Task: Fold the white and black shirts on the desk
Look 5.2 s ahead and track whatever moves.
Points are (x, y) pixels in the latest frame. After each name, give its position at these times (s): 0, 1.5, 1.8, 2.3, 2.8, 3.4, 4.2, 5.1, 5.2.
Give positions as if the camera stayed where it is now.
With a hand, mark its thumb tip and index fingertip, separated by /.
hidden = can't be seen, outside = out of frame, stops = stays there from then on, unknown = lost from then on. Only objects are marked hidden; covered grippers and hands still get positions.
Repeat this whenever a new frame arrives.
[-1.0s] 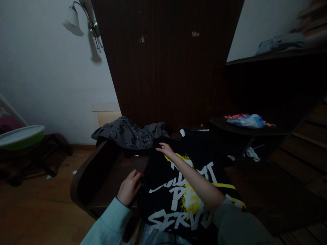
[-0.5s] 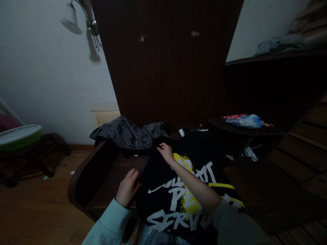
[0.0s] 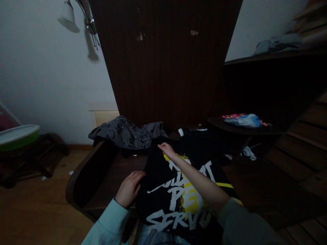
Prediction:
left hand: (137, 186)/(147, 178) (146, 188)/(148, 189) (149, 192)/(152, 186) (151, 191)/(149, 189) (152, 187)/(150, 188) (153, 184)/(148, 184) (148, 190)/(151, 189) (142, 190)/(147, 188) (140, 192)/(148, 188)
right hand: (158, 147)/(161, 149) (178, 173)/(177, 173) (176, 176)/(171, 175) (177, 175)/(173, 176) (176, 173)/(173, 174) (176, 172)/(174, 173) (177, 175)/(174, 177) (173, 174)/(173, 178) (172, 175)/(172, 177)

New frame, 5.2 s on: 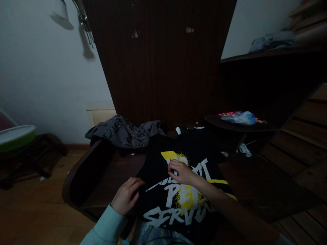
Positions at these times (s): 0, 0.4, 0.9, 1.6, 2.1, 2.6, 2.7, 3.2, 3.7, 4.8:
left hand: (137, 190)/(145, 185) (136, 161)/(144, 160) (151, 144)/(155, 143) (156, 152)/(160, 150) (157, 161)/(160, 154) (159, 152)/(157, 148) (162, 155)/(162, 148) stops
right hand: (169, 173)/(169, 174) (168, 173)/(168, 174) (167, 178)/(167, 174) (168, 171)/(165, 173) (168, 173)/(165, 175) (167, 175)/(161, 176) (170, 172)/(164, 171) unknown

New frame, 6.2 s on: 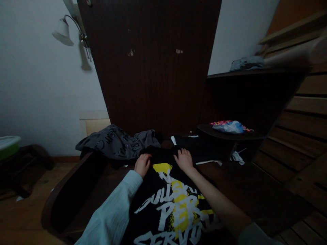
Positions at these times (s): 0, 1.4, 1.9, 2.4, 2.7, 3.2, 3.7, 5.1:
black T-shirt with white and yellow print: (173, 195) (171, 195) (171, 195) (171, 195) (171, 195) (171, 195) (172, 195) (180, 197)
left hand: (148, 160)/(152, 156) (140, 151)/(137, 155) (134, 128)/(133, 129) (126, 123)/(125, 124) (127, 127)/(129, 131) (144, 162)/(139, 165) (148, 162)/(146, 159) (170, 215)/(173, 209)
right hand: (175, 155)/(178, 151) (131, 184)/(134, 188) (110, 175)/(119, 184) outside (123, 228)/(129, 231) (156, 166)/(156, 166) (153, 166)/(153, 168) (159, 156)/(162, 154)

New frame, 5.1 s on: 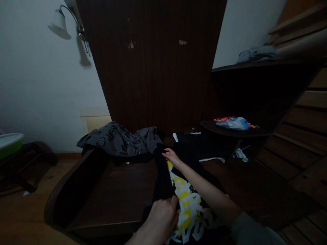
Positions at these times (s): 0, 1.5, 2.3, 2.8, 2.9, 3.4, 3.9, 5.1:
left hand: (173, 213)/(176, 207) (170, 212)/(172, 191) (155, 159)/(154, 161) (156, 160)/(153, 162) (155, 159)/(152, 161) (153, 159)/(151, 160) (155, 162)/(151, 162) (158, 159)/(159, 151)
right hand: (161, 154)/(164, 152) (152, 144)/(153, 142) (164, 152)/(163, 151) (164, 152)/(164, 149) (164, 152)/(164, 149) (165, 152)/(163, 151) (162, 151)/(161, 151) (164, 153)/(158, 151)

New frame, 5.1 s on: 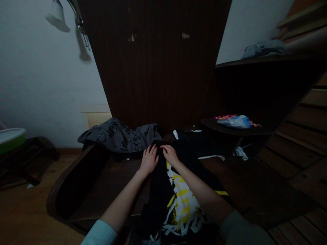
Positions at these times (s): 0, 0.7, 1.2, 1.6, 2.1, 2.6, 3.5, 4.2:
left hand: (158, 156)/(159, 148) (174, 195)/(176, 189) (178, 191)/(179, 191) (165, 162)/(164, 153) (164, 163)/(163, 155) (166, 159)/(166, 153) (172, 165)/(176, 160) (173, 162)/(175, 157)
right hand: (164, 149)/(158, 148) (165, 149)/(159, 149) (165, 149)/(161, 148) (165, 151)/(164, 146) (166, 146)/(165, 145) (159, 151)/(155, 146) (186, 149)/(190, 150) (186, 141)/(183, 140)

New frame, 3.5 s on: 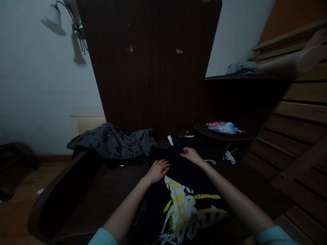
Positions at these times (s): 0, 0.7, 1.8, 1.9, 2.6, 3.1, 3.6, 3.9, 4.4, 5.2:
black T-shirt with white and yellow print: (179, 194) (178, 194) (177, 197) (176, 198) (177, 200) (169, 199) (168, 200) (169, 201) (169, 200) (168, 198)
left hand: (167, 170)/(171, 166) (168, 168)/(170, 162) (165, 155)/(167, 149) (166, 157)/(169, 152) (168, 155)/(170, 151) (167, 159)/(168, 150) (166, 159)/(168, 151) (166, 159)/(168, 152) (165, 157)/(169, 151) (169, 167)/(171, 168)
right hand: (181, 155)/(184, 156) (180, 146)/(178, 145) (168, 157)/(165, 152) (170, 159)/(167, 155) (207, 195)/(206, 195) (192, 233)/(179, 214) (176, 195)/(167, 193) (176, 193)/(173, 199) (173, 191)/(167, 189) (163, 153)/(161, 150)

